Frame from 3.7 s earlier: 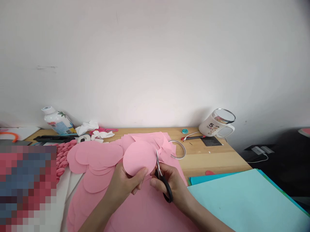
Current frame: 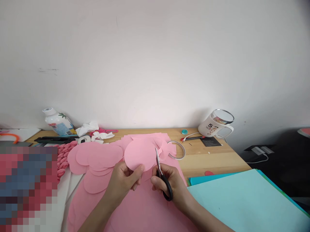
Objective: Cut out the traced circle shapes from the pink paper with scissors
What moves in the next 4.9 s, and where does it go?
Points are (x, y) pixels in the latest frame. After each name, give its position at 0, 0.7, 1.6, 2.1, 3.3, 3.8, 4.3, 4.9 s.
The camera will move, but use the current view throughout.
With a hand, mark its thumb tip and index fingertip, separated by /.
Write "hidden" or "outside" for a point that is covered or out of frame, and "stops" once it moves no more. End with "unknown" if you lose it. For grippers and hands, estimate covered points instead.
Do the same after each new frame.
black-handled scissors: (160, 172) (160, 172) (162, 171) (174, 159) (160, 174) (176, 161) (163, 174) (156, 182)
pink paper circle: (140, 155) (140, 155) (143, 157) (116, 145) (95, 165) stops
pink paper offcut: (164, 148) (164, 146) (167, 146) (151, 151) (147, 164) (157, 160) (145, 175) (114, 168)
left hand: (145, 168)/(137, 185) (144, 165)/(137, 186) (145, 168)/(137, 187) (128, 153)/(130, 161) (143, 167)/(147, 167) (160, 190)/(144, 148) (155, 177)/(157, 169) (120, 153)/(116, 168)
right hand: (150, 179)/(156, 184) (148, 179)/(156, 182) (152, 176)/(155, 178) (162, 158)/(166, 159) (147, 180)/(151, 156) (167, 156)/(170, 159) (155, 169)/(149, 177) (151, 185)/(145, 170)

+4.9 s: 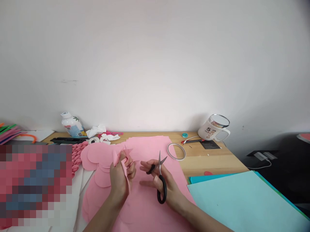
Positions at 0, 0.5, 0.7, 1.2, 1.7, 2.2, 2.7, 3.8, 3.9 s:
black-handled scissors: (160, 174) (169, 167) (173, 163) (177, 158) (224, 181) (182, 189) (181, 164) outside outside
pink paper offcut: (123, 162) (158, 167) (162, 166) (168, 166) outside hidden hidden hidden hidden
pencil: (121, 174) (121, 174) (121, 174) (123, 166) (124, 158) (125, 150) (108, 148) (127, 148) (127, 147)
left hand: (129, 150)/(125, 163) (164, 181)/(162, 159) (158, 176)/(159, 154) (122, 170)/(131, 162) (125, 161)/(128, 150) (125, 156)/(124, 147) (120, 165)/(121, 147) (132, 156)/(134, 159) (133, 156)/(135, 158)

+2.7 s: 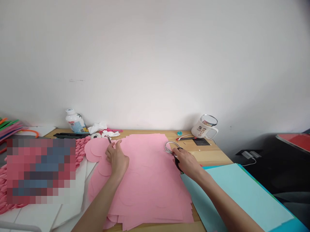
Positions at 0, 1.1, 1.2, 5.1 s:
black-handled scissors: (176, 157) (172, 211) (171, 212) (157, 148)
pencil: (110, 142) (127, 142) (127, 141) hidden
pink sheet with traced circles: (148, 175) (148, 175) (148, 175) (133, 173)
left hand: (121, 158)/(122, 142) (132, 150)/(134, 153) (132, 150)/(135, 152) (114, 141)/(119, 136)
right hand: (180, 159)/(172, 157) (185, 217)/(173, 218) (185, 217)/(173, 219) (154, 151)/(156, 152)

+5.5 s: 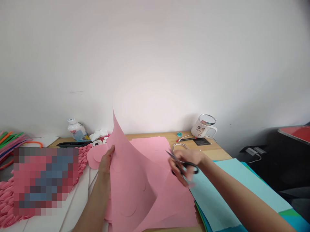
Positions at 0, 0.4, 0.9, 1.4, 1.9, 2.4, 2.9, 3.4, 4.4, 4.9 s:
black-handled scissors: (180, 164) (182, 148) (181, 144) (169, 152) (162, 162) (158, 162) (158, 163) (159, 162) (165, 157) (166, 156)
pink sheet with traced circles: (133, 180) (145, 168) (149, 121) (138, 133) (124, 128) (124, 139) (130, 145) (133, 153) (136, 154) (138, 154)
left hand: (116, 146)/(119, 141) (117, 146)/(118, 142) (131, 157)/(136, 142) (146, 151)/(144, 148) (148, 138)/(144, 133) (149, 147)/(145, 145) (152, 150)/(149, 149) (153, 152)/(154, 163) (155, 154)/(151, 150) (158, 154)/(153, 152)
right hand: (174, 178)/(175, 164) (180, 154)/(172, 151) (171, 141)/(174, 138) (159, 153)/(163, 149) (153, 166)/(152, 156) (151, 168)/(150, 161) (153, 172)/(150, 167) (151, 167)/(152, 165) (155, 158)/(158, 155) (156, 156)/(159, 154)

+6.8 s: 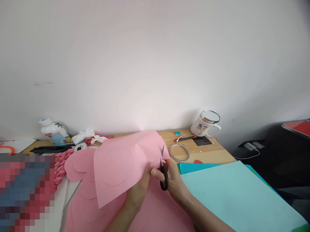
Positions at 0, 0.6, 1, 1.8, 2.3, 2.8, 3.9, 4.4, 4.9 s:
pink sheet with traced circles: (127, 162) (128, 162) (127, 162) (126, 162) (127, 160) (126, 159) (123, 158) stops
left hand: (149, 163)/(143, 156) (150, 164)/(147, 160) (152, 163)/(156, 170) (151, 163)/(154, 171) (150, 164)/(149, 159) (152, 163)/(156, 173) (150, 163)/(150, 169) (149, 164)/(149, 164) (149, 163)/(147, 159)
right hand: (153, 172)/(150, 152) (150, 169)/(154, 158) (150, 168)/(157, 165) (149, 168)/(157, 166) (151, 167)/(154, 154) (152, 164)/(157, 162) (148, 172)/(154, 159) (149, 171)/(154, 158) (148, 170)/(154, 159)

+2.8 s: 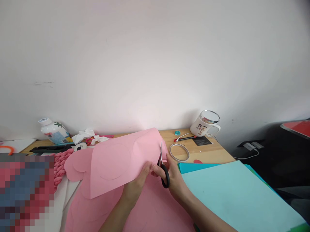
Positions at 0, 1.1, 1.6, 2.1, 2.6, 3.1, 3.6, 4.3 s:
pink sheet with traced circles: (126, 159) (123, 157) (123, 156) (123, 156) (123, 154) (122, 153) (122, 153) (123, 150)
left hand: (152, 163)/(156, 173) (150, 163)/(150, 169) (149, 163)/(149, 164) (149, 162)/(147, 159) (148, 161)/(147, 162) (147, 160)/(145, 158) (146, 160)/(143, 155) (146, 161)/(142, 152)
right hand: (152, 163)/(157, 162) (148, 172)/(154, 159) (149, 171)/(154, 158) (148, 169)/(154, 159) (150, 167)/(155, 161) (150, 168)/(154, 159) (149, 170)/(154, 158) (150, 169)/(154, 156)

